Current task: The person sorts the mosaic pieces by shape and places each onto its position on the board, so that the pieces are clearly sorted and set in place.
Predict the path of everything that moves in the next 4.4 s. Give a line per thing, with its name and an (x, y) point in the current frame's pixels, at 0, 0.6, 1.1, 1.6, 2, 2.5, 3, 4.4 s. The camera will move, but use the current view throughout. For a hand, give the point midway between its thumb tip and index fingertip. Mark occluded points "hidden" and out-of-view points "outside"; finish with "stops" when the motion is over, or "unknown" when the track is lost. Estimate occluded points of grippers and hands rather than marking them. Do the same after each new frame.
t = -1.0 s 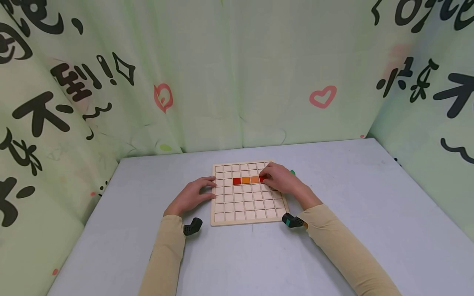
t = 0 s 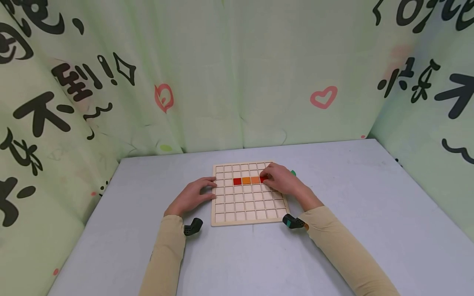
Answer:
right hand: (268, 178) (279, 175) (307, 176) (309, 181) (302, 183) (302, 176) (298, 175) (299, 179)

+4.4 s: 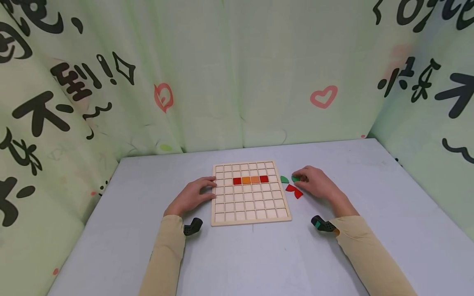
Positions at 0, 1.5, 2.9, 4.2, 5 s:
green quarter-circle tile: (295, 179) (240, 184) (238, 187) stops
right hand: (299, 179) (245, 184) (243, 188) (244, 188) (260, 179)

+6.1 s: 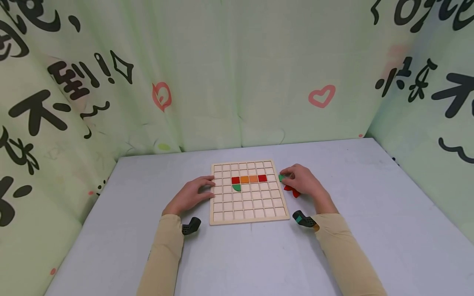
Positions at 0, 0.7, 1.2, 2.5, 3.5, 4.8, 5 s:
green quarter-circle tile: (282, 178) (286, 175) (288, 174) (289, 174) (261, 178) (245, 187) (245, 187)
right hand: (287, 176) (290, 175) (292, 171) (293, 175) (266, 178) (250, 187) (250, 187)

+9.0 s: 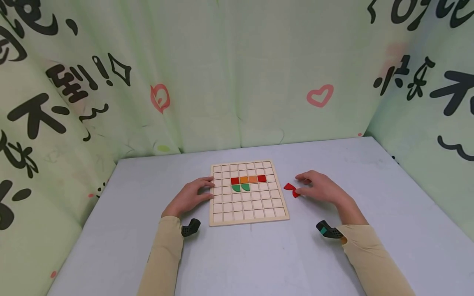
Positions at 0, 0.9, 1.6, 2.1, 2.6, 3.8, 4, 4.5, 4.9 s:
red quarter-circle tile: (289, 187) (289, 186) (291, 184) (287, 186) (288, 186) (270, 185) (262, 186) (254, 186) (254, 186)
right hand: (301, 184) (294, 186) (295, 184) (293, 184) (293, 186) (275, 186) (267, 186) (260, 186) (260, 186)

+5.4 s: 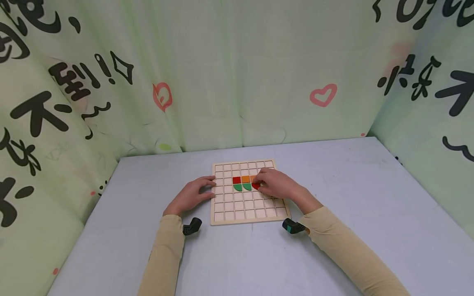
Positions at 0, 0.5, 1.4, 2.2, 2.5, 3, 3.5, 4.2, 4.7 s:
right hand: (262, 186) (262, 185) (262, 185) (262, 185) (262, 185) (275, 184) (308, 186) (306, 193) (304, 193)

